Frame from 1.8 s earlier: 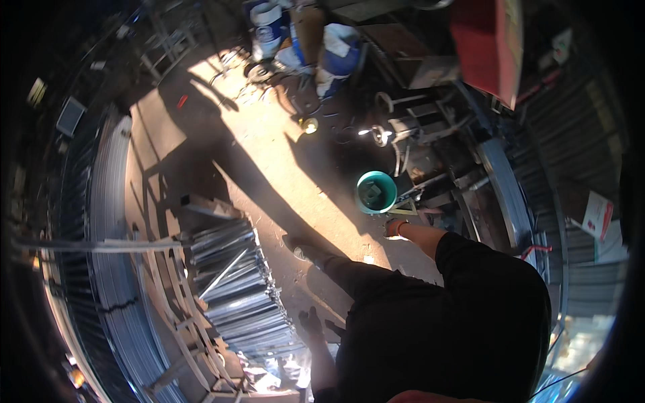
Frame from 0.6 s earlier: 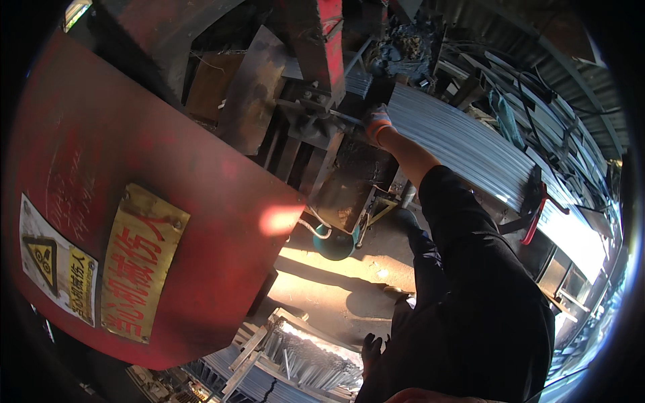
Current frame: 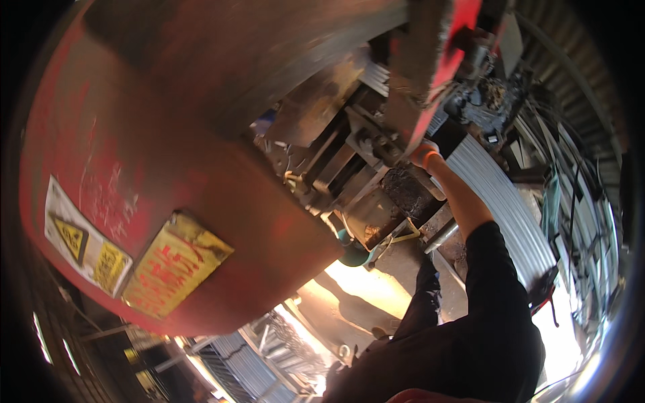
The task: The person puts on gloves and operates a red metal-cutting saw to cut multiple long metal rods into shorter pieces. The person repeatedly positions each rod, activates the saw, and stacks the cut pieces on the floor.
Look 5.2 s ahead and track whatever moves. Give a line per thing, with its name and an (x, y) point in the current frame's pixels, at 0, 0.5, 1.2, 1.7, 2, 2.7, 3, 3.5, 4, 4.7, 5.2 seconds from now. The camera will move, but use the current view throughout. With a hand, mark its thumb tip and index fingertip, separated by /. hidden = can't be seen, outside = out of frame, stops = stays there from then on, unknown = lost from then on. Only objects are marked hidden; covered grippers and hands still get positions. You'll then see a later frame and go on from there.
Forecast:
single short square metal rod: (418, 154) (434, 165) (350, 293) (265, 330) (252, 333) hidden hidden hidden hidden hidden hidden
bunch of short square metal rods: (375, 81) (375, 81) (375, 81) (375, 81) (375, 81) (375, 81) (375, 81) (375, 81) (398, 93) (394, 100) (393, 100)
left hand: (338, 364)/(347, 365) (348, 348)/(337, 345) (273, 322)/(266, 321) (272, 329)/(265, 328) (273, 331)/(269, 331) (280, 335)/(282, 337) (284, 325)/(276, 321) (165, 344)/(135, 332) unknown
right hand: (411, 156)/(410, 149) (452, 179)/(445, 172) (364, 303)/(358, 309) (270, 341)/(270, 339) (258, 334)/(260, 333) (369, 297)/(376, 285) (407, 308)/(414, 305) (424, 219)/(430, 209) (422, 124)/(429, 127) (417, 126)/(423, 128) (410, 139)/(425, 118)

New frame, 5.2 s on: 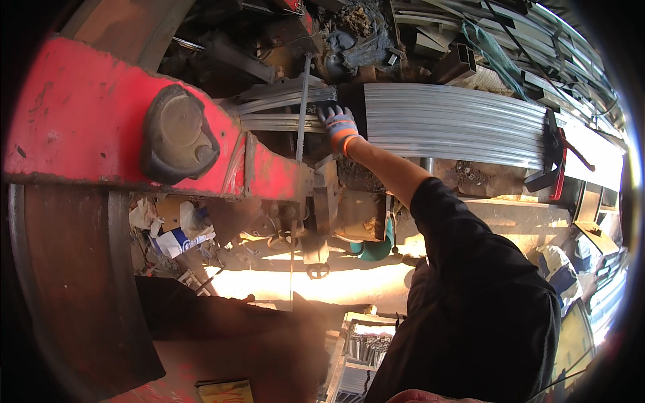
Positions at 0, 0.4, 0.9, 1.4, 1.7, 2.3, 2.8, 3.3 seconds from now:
bunch of short square metal rods: (279, 122) (280, 123) (306, 124) (335, 152) (347, 169) (383, 262) (377, 362) (383, 379)
right hand: (326, 134)/(320, 106) (324, 127)/(317, 109) (330, 137)/(326, 127) (357, 165)/(362, 161) (375, 183)/(378, 183) (426, 261)/(419, 251) (398, 347)/(397, 343) (388, 364)/(390, 361)

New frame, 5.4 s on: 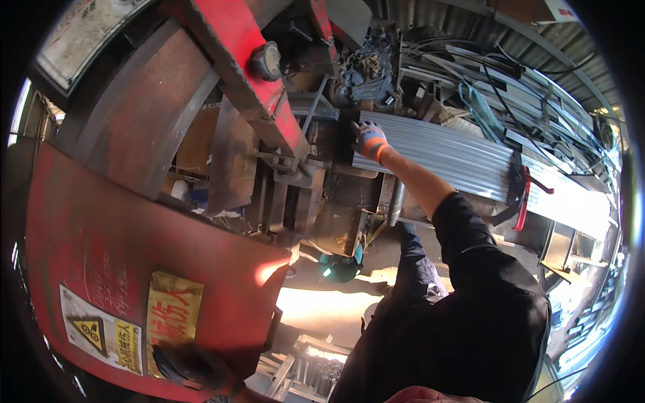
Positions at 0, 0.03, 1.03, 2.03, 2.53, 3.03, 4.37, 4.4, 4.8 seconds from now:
bunch of short square metal rods: (307, 107) (307, 107) hidden (334, 253) (365, 351) outside hidden hidden hidden
left hand: (185, 346)/(160, 345) (186, 347)/(161, 346) (192, 347)/(164, 350) (259, 358)/(231, 359) (392, 373)/(384, 377) (430, 375)/(435, 376) (429, 309)/(429, 292) (433, 305)/(432, 288) (480, 299)/(476, 285)
right hand: (353, 145)/(352, 122) (350, 140)/(349, 117) (335, 121)/(337, 119) (373, 198)/(376, 205) (381, 290)/(387, 288) (333, 388)/(337, 389) (406, 374)/(405, 372) (411, 374)/(409, 372) (451, 372)/(450, 374)

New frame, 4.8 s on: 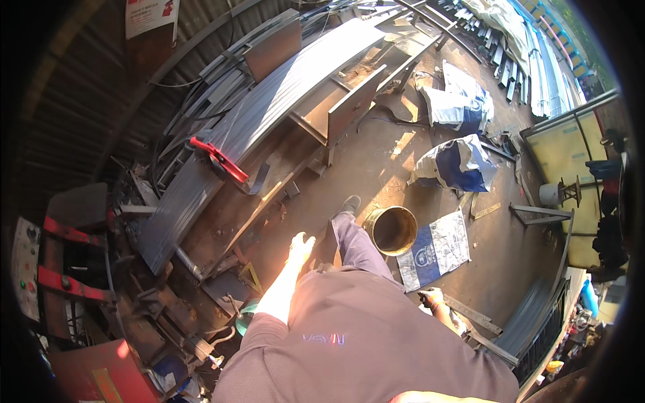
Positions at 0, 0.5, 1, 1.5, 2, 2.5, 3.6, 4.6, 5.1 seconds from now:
bundle of long metal rods with red clamp: (247, 121) (247, 121) (247, 121) (247, 121) (247, 121) (283, 134) (280, 140) (276, 146) (269, 150)
left hand: (314, 239)/(304, 234) (337, 91)/(328, 81) (352, 96)/(338, 93) (361, 109)/(355, 97) (370, 108)/(356, 95) (374, 110)/(365, 110) (369, 105)/(369, 108) (361, 109)/(357, 109) (353, 121)/(350, 122)
right hand: (418, 291)/(420, 292) (415, 160)/(413, 156) (407, 232)/(403, 232) (456, 143)/(456, 146) (397, 41)/(397, 44) (367, 38)/(367, 45) (369, 32)/(372, 37) (366, 37)/(362, 46) (360, 41)/(360, 48)

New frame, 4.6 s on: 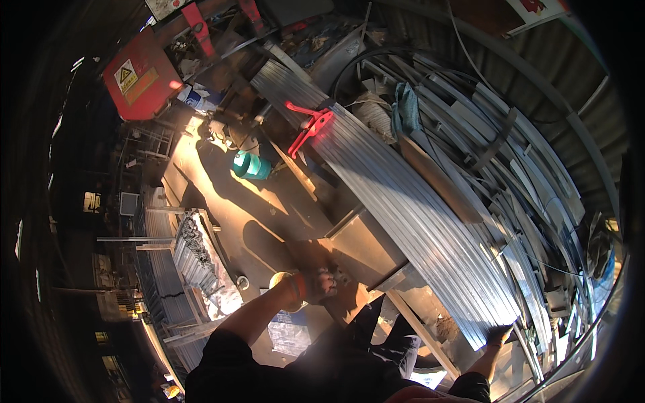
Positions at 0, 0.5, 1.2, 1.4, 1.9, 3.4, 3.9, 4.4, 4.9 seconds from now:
bundle of long metal rods with red clamp: (388, 191) (383, 183) (385, 174) (390, 168) (349, 148) (342, 131) (330, 132) (321, 148) (311, 143)
left hand: (328, 297)/(330, 292) (320, 283)/(320, 279) (321, 281)/(324, 275) (326, 283)/(328, 275) (322, 291)/(325, 279) (284, 119)/(297, 122) (287, 114)/(294, 109) unknown
right hand: (513, 324)/(506, 315) (510, 315)/(501, 313) (513, 314)/(504, 309) (516, 313)/(508, 309) (408, 210)/(412, 204) (308, 91)/(309, 95) (345, 103)/(343, 101) (353, 116)/(354, 114) (347, 121)/(349, 119)

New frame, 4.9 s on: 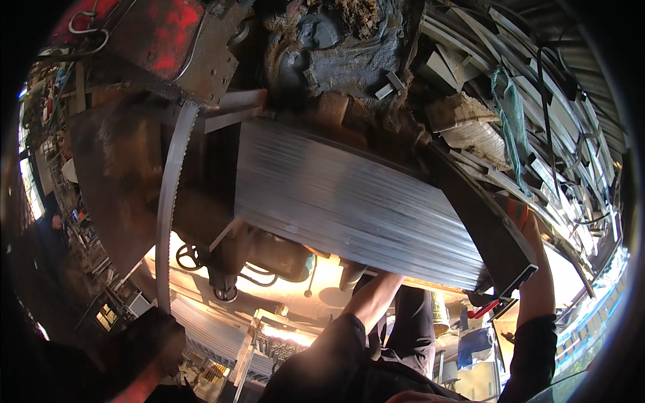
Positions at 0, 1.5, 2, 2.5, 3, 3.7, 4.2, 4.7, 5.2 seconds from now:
bundle of long metal rods with red clamp: (438, 237) (452, 235) (465, 236) (471, 255) (266, 272) stops
right hand: (498, 202)/(492, 191) (481, 176)/(474, 167) (494, 173)/(487, 162) (515, 218)/(516, 214) (351, 347)/(349, 338) (256, 340)/(254, 329) (180, 310)/(178, 300) (168, 306)/(172, 297) (132, 279)/(131, 274)

